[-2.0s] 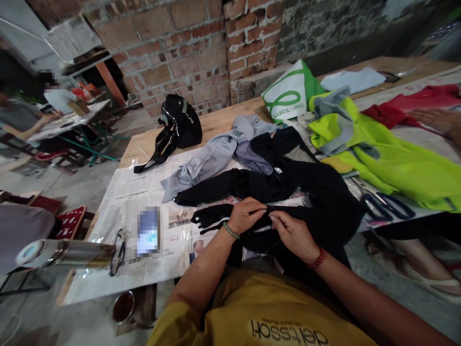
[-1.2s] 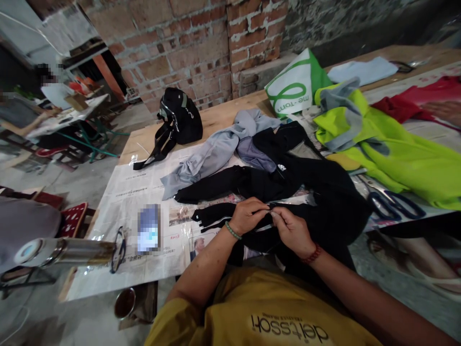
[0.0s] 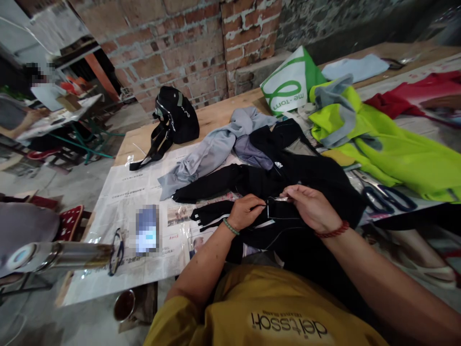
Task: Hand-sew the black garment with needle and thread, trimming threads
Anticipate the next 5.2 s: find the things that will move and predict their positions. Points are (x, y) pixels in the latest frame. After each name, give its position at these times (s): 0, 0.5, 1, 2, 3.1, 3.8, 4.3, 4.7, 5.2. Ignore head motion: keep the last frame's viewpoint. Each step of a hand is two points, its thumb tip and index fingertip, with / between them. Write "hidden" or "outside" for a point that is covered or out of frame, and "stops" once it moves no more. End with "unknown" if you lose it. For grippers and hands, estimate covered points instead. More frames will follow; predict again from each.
sewing needle with thread: (278, 199) (274, 201) (275, 201) (276, 209) (293, 209) (273, 213) (272, 214) (284, 213) (272, 214)
left hand: (264, 206)/(268, 206) (263, 205)/(267, 206) (261, 203)/(265, 198) (266, 210)/(269, 211) (268, 212)/(271, 215) stops
right hand: (287, 188)/(285, 194) (280, 205)/(278, 203) (280, 202)/(279, 195) (279, 208)/(278, 209) (299, 209)/(297, 213) (276, 214)/(272, 215) (277, 215)/(274, 219) (287, 215)/(285, 216) (276, 215)/(274, 219)

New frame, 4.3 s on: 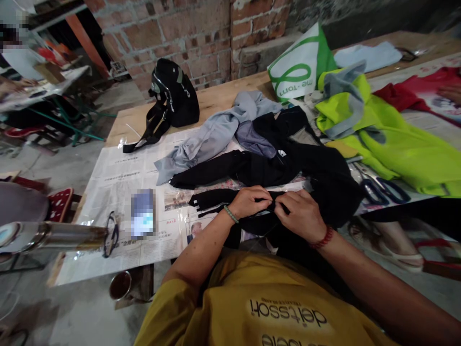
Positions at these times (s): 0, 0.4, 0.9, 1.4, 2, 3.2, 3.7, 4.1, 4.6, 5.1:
blue-handled scissors: (373, 183) (373, 183) (373, 183) (373, 183) (373, 183) (373, 183) (374, 194) (406, 222) (310, 224) (306, 220)
sewing needle with thread: (274, 201) (286, 200) (273, 201) (276, 206) (276, 203) (330, 185) hidden hidden hidden hidden
left hand: (271, 201)/(273, 203) (271, 201)/(273, 203) (270, 201)/(273, 203) (272, 203)/(273, 205) (269, 200)/(271, 204) (266, 199)/(270, 201) (263, 198)/(269, 182) stops
right hand: (278, 202)/(276, 207) (289, 202)/(286, 204) (278, 202)/(276, 206) (280, 203)/(279, 208) (281, 204)/(277, 200) (335, 189)/(332, 183) (366, 200)/(379, 196) (390, 223)/(390, 218) (318, 237)/(314, 220) (317, 230)/(309, 216)

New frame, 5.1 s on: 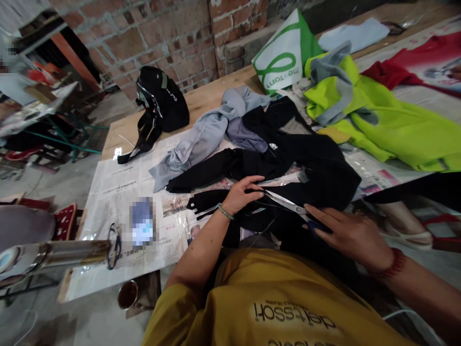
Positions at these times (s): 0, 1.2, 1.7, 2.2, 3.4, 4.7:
blue-handled scissors: (301, 212) (324, 211) (344, 191) (361, 174) (376, 178) (376, 178)
left hand: (264, 195)/(264, 179) (261, 192)/(261, 176) (258, 193)/(262, 175) (257, 193)/(263, 177) (257, 192)/(260, 179) (251, 190)/(251, 188)
right hand: (313, 222)/(305, 208) (318, 221)/(316, 204) unknown

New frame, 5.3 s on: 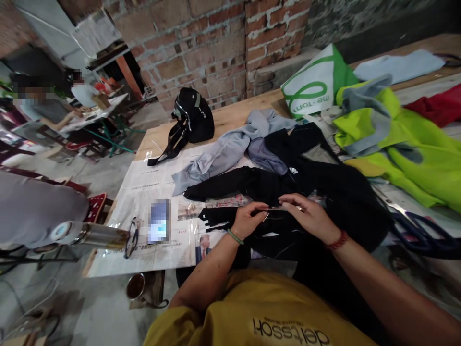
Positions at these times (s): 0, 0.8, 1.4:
black garment: (328, 211) (315, 210) (316, 210)
right hand: (283, 205)/(279, 203) (262, 220)/(261, 223) (265, 218)/(268, 230)

